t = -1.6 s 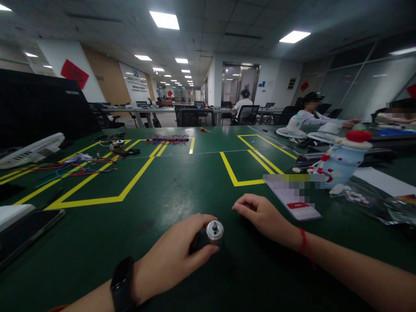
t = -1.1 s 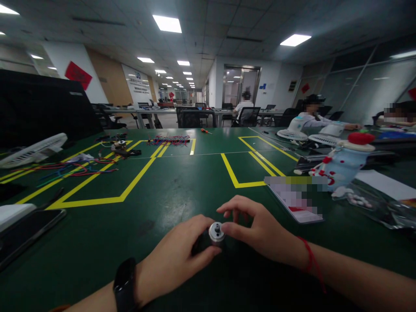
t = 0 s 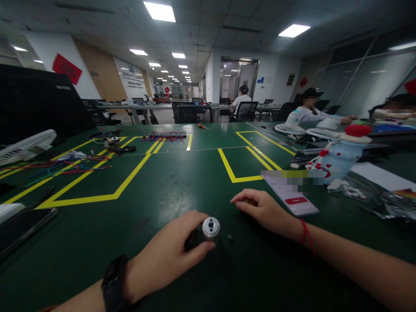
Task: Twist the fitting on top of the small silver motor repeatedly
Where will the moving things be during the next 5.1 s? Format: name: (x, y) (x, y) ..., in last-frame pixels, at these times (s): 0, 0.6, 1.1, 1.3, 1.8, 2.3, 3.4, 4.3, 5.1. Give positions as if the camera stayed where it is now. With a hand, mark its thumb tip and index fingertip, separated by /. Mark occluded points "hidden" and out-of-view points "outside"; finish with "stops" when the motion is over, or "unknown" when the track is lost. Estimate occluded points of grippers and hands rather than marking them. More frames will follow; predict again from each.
small metal nut: (230, 237) (212, 221) (212, 225) (212, 225) (212, 225) (227, 231) (215, 218) (212, 225) (224, 213)
right hand: (238, 204)/(231, 204) (216, 222)/(214, 219) (235, 194)/(231, 198) (232, 204)/(230, 207) (221, 219)/(218, 220) (230, 233)/(227, 230) (219, 221)/(216, 217) (239, 187)/(235, 189) (228, 218)/(226, 218)

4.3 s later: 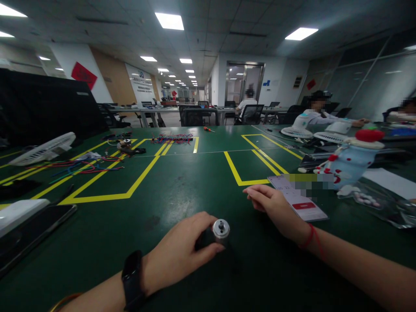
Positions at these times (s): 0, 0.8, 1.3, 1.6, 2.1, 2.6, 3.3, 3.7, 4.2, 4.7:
small metal nut: (221, 226) (232, 214) (236, 239) (236, 239) (220, 222) (220, 225) (220, 225) (220, 222) (236, 239) (237, 237)
right hand: (247, 190)/(242, 192) (236, 219)/(234, 219) (247, 196)/(243, 207) (242, 228)/(238, 220) (225, 225)/(224, 223) (226, 226)/(223, 221) (239, 210)/(239, 212) (225, 222)/(222, 219) (241, 246)/(232, 235) (246, 216)/(241, 211)

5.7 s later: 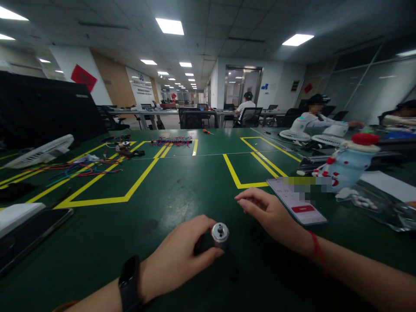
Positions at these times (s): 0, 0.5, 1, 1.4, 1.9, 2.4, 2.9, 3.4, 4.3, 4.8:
small metal nut: (220, 231) (220, 231) (230, 225) (237, 244) (234, 247) (220, 226) (220, 231) stops
right hand: (240, 204)/(235, 200) (235, 223)/(232, 223) (234, 229)/(231, 226) (241, 226)/(237, 225) (240, 249)/(236, 242) (223, 229)/(220, 228) (244, 198)/(237, 193) (237, 221)/(231, 216) (242, 229)/(235, 220) (240, 232)/(236, 225)

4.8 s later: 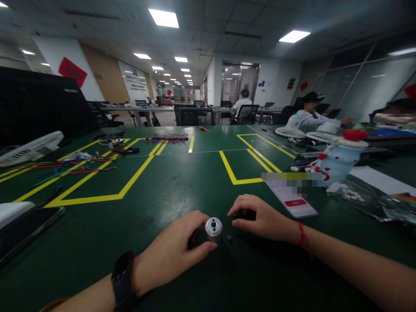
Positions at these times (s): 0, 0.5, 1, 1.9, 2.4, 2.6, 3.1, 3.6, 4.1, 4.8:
small metal nut: (229, 237) (214, 220) (215, 224) (228, 231) (228, 237) (228, 237) (214, 220) (213, 224) (213, 224) (228, 239)
right hand: (233, 225)/(230, 219) (216, 224)/(215, 220) (240, 190)/(237, 193) (230, 232)/(229, 229) (240, 200)/(238, 201) (237, 212)/(235, 209) (218, 222)/(215, 218) (223, 221)/(215, 215) (229, 215)/(226, 214) (233, 245)/(229, 240)

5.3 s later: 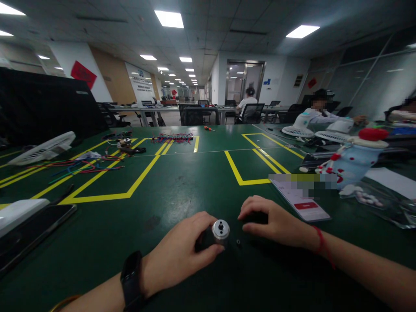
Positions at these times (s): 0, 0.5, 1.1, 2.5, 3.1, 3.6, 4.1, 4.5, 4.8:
small metal nut: (239, 242) (221, 222) (222, 227) (222, 227) (238, 241) (223, 224) (222, 226) (222, 226) (228, 210)
right hand: (245, 227)/(241, 220) (225, 224)/(223, 220) (244, 200)/(238, 197) (242, 242)/(235, 232) (241, 244)/(237, 234) (231, 224)/(222, 217) (242, 214)/(237, 211) (230, 227)/(224, 218) (232, 216)/(231, 215)

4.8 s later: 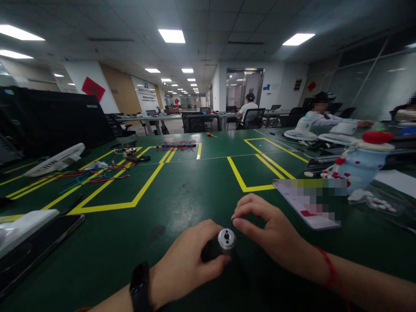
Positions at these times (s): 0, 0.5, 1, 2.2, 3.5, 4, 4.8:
small metal nut: (233, 219) (244, 248) (236, 226) (226, 234) (241, 248) (239, 246) (227, 234)
right hand: (237, 225)/(236, 224) (248, 240)/(243, 236) (237, 234)/(235, 230) (232, 233)/(227, 235) (244, 247)/(243, 245) (244, 248)/(240, 241) (232, 237)/(229, 231)

